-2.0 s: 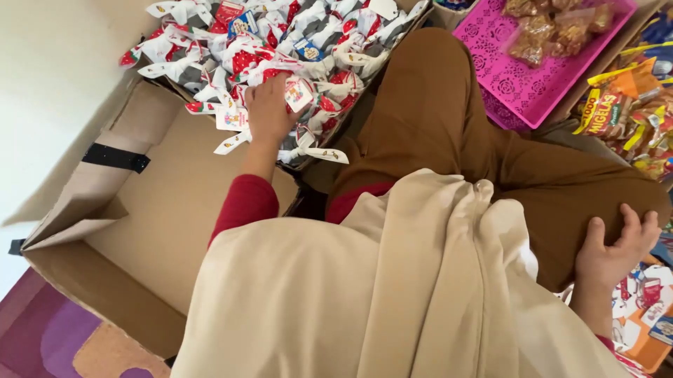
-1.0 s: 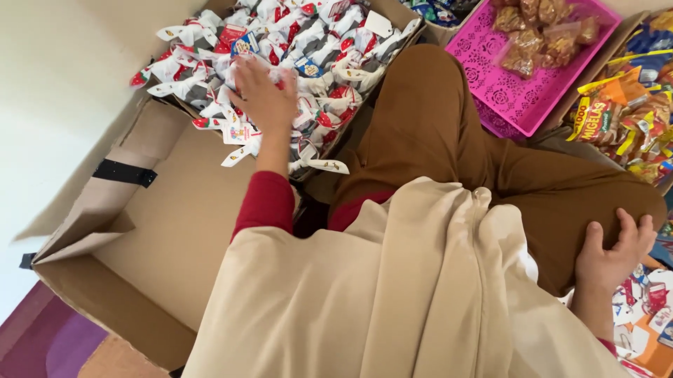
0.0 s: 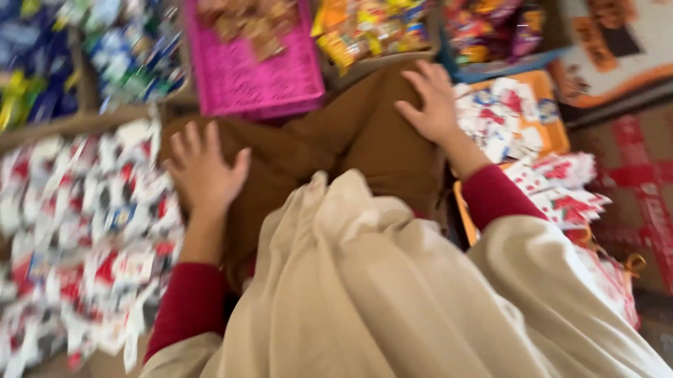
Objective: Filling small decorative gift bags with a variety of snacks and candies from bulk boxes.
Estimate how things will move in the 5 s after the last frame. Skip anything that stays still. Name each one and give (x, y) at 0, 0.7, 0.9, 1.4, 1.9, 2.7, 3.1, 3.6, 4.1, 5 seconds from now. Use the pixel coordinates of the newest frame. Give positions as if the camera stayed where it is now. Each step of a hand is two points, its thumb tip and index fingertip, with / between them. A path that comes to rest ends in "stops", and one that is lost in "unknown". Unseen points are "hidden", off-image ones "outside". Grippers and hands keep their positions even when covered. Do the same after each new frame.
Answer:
white strawberry-print gift bag: hidden (545, 195) (515, 204) (510, 216) (566, 169) (370, 148) (365, 137) (367, 167) (359, 172) (345, 158)
left hand: (243, 152)/(209, 124) (245, 114)/(214, 119) (234, 112)/(200, 121) (222, 110)/(198, 122) (248, 125)/(238, 129) (352, 130)/(325, 106) (344, 127)/(339, 130) (343, 149)/(338, 145) (351, 141)/(345, 129) (323, 126)/(325, 142)
right hand: (398, 102)/(406, 73) (466, 130)/(455, 159) (499, 203)/(497, 202) (505, 219)/(505, 229) (562, 164)/(567, 161) (387, 136)/(390, 118) (355, 190)/(354, 173) (393, 126)/(383, 123) (355, 140)/(369, 109) (348, 153)/(351, 120)

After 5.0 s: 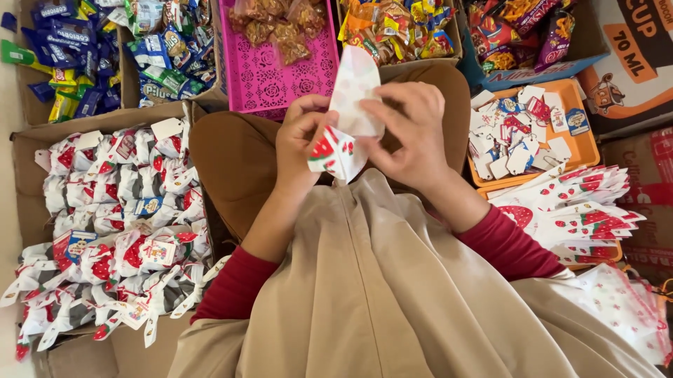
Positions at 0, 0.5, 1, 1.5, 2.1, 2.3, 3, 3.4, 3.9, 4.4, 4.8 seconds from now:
white strawberry-print gift bag: (347, 131) (353, 139) (359, 161) (342, 150) (344, 141) (348, 147) (358, 122) (353, 122) (347, 121) (339, 124) (296, 101)
left hand: (335, 112)/(337, 128) (355, 186)/(337, 124) (348, 131)/(351, 125) (344, 138)/(331, 122) (315, 117)/(300, 107) (333, 134)/(326, 123) (319, 125)/(323, 108) (332, 129)/(330, 116) (306, 127)/(315, 129) (323, 120)/(321, 104) (278, 86)/(271, 87)
right hand: (356, 136)/(361, 104) (379, 116)/(370, 96) (348, 149)/(354, 138) (356, 136)/(352, 115) (360, 116)/(364, 107) (354, 120)/(357, 111) (345, 137)/(344, 117) (349, 147)/(344, 117) (365, 128)/(358, 118) (353, 132)/(331, 116) (321, 111)/(300, 92)

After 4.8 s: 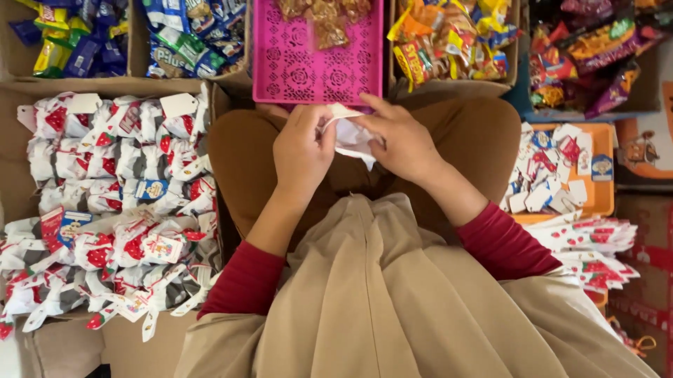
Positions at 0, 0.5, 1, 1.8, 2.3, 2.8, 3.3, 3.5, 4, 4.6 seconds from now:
white strawberry-print gift bag: (350, 134) (278, 68) (275, 59) (268, 132) (243, 153) (231, 158) (221, 150) (217, 143) (211, 122) (224, 128)
clear packet of brown snacks: (328, 29) (328, 29) (322, 38) (259, 97) (245, 157) (229, 154) (212, 150) (205, 142) (192, 118) (216, 129)
blue and white snack packet: (209, 63) (209, 63) (209, 63) (209, 63) (209, 63) (209, 63) (209, 63) (209, 63) (201, 64) (242, 73)
left hand: (336, 118)/(329, 120) (256, 55)/(249, 53) (256, 44)/(249, 47) (236, 94)/(228, 95) (219, 141)/(213, 142) (224, 143)/(217, 146) (189, 141)/(186, 145) (190, 135)/(187, 137) (190, 119)/(186, 120) (195, 120)/(189, 124)
right hand: (372, 145)/(355, 122) (348, 56)/(346, 54) (318, 51)/(336, 47) (276, 110)/(284, 72) (271, 156)/(257, 147) (249, 171)/(241, 160) (218, 67)/(209, 69) (209, 70)/(196, 71) (218, 53)/(201, 54) (255, 63)/(233, 55)

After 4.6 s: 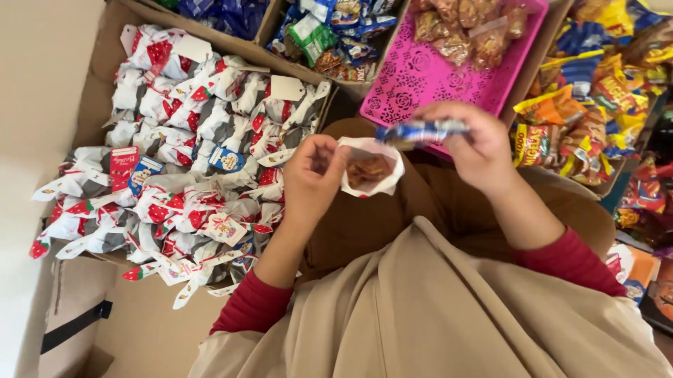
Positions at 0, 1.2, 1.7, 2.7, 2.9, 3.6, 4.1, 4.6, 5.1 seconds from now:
white strawberry-print gift bag: (369, 168) (367, 191) (360, 175) (348, 91) (345, 75) (349, 79) (353, 84) (364, 111) (381, 205)
clear packet of brown snacks: (367, 170) hidden hidden (344, 104) (342, 87) (346, 91) (349, 95) hidden hidden
blue and white snack packet: (421, 131) (362, 157) (357, 130) (348, 75) (346, 56) (351, 60) (354, 68) (355, 89) hidden
dark blue chocolate packet: hidden hidden hidden hidden hidden outside outside (357, 101) (390, 204)
left hand: (344, 149)/(336, 149) (357, 182)/(352, 175) (351, 171)/(345, 162) (225, 11)/(227, 12) outside (248, 12)/(248, 8) outside (350, 109)/(352, 94) (371, 210)/(372, 204)
right hand: (436, 127)/(425, 116) (367, 161)/(356, 146) (359, 157)/(353, 137) (388, 69)/(343, 73) (381, 54)/(331, 56) (389, 53)/(338, 59) (393, 62)/(346, 64) (395, 87)/(355, 90) (401, 190)/(400, 172)

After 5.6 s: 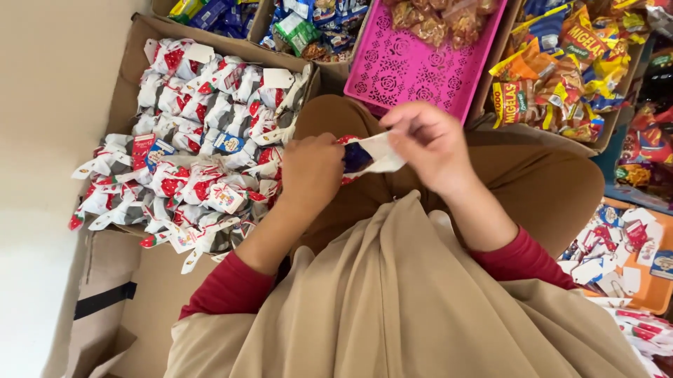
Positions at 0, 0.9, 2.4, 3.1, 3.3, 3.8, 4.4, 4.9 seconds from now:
white strawberry-print gift bag: (365, 156) (353, 163) outside outside outside outside outside outside
dark blue chocolate packet: (356, 158) (354, 158) outside outside outside outside (669, 248) hidden
red and white gift tag: hidden hidden (593, 249) (545, 242) (547, 242) (617, 255) outside outside
left hand: (334, 161)/(337, 158) (316, 164)/(310, 161) outside outside outside outside outside outside
right hand: (387, 140)/(386, 118) (353, 182)/(357, 130) (584, 244)/(595, 238) (546, 246)/(549, 245) (537, 252)/(545, 246) (619, 254)/(627, 253) outside outside

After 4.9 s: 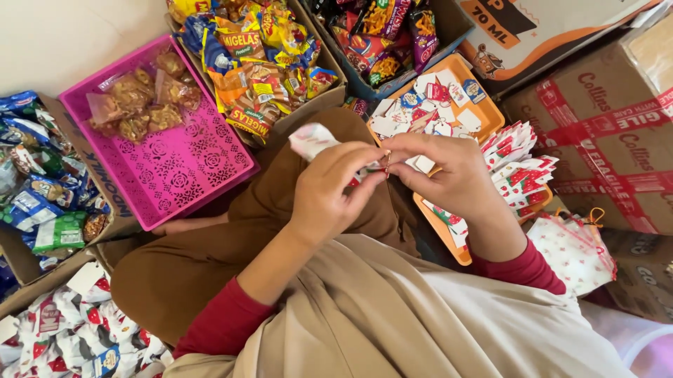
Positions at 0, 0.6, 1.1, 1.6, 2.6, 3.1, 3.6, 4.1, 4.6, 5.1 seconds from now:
white strawberry-print gift bag: (331, 155) (335, 163) (329, 161) (332, 158) (352, 159) (351, 156) (343, 155) (354, 164) (342, 170) (362, 149)
red and white gift tag: (386, 159) (369, 169) (360, 166) (369, 112) (381, 144) (365, 138) (359, 137) (355, 137) (350, 137) (365, 127)
left hand: (385, 168)/(382, 151) (380, 178)/(369, 156) (372, 181)/(366, 143) (358, 167)/(377, 126) (325, 148)/(337, 137) (345, 151)/(344, 135) (348, 151)/(344, 147) (346, 147)/(344, 147) (311, 138)/(311, 144) (361, 211)/(341, 136)
right hand: (390, 167)/(386, 143) (379, 168)/(377, 143) (384, 167)/(384, 147) (392, 171)/(392, 152) (395, 151)/(382, 153) (366, 153)/(374, 143) (360, 160)/(352, 141) (349, 171)/(357, 147) (378, 200)/(383, 193) (393, 126)/(388, 110)

